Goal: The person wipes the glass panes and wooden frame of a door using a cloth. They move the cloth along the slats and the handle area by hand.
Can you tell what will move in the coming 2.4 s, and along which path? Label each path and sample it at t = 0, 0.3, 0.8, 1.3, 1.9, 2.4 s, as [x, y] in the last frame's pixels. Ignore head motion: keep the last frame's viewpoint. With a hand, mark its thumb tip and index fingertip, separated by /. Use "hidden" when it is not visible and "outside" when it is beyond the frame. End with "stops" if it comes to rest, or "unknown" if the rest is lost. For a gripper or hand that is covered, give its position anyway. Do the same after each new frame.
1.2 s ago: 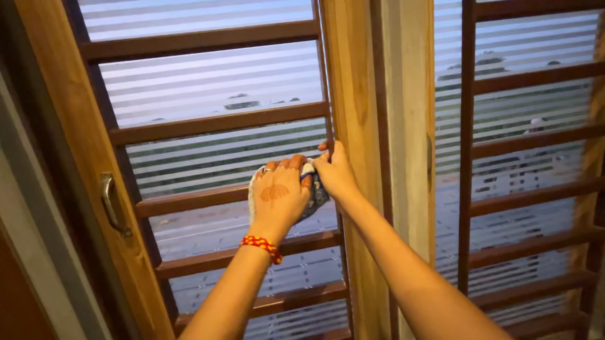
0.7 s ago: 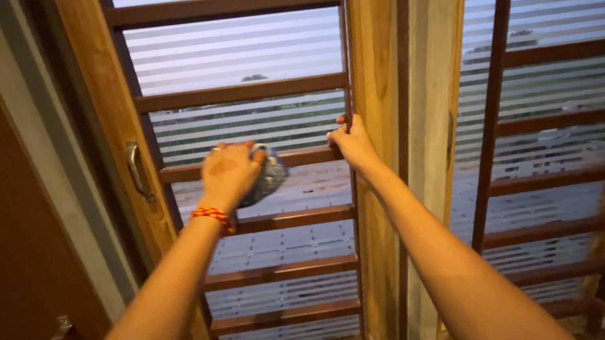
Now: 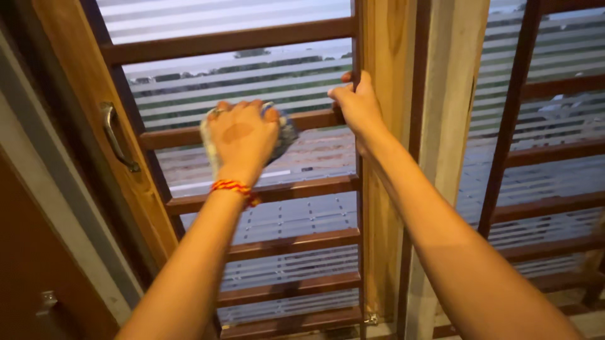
blue and white cloth: [253, 138] [305, 135] [307, 142] [269, 147] [240, 146] [315, 136]
left hand: [269, 111]/[261, 114] [325, 108]/[313, 109] [327, 112]/[312, 120] [286, 118]/[270, 122] [251, 117]/[237, 126] [339, 111]/[324, 117]
right hand: [333, 92]/[343, 78] [334, 94]/[342, 83] [334, 71]/[336, 85] [349, 64]/[358, 89] [349, 62]/[357, 86] [347, 63]/[353, 85]

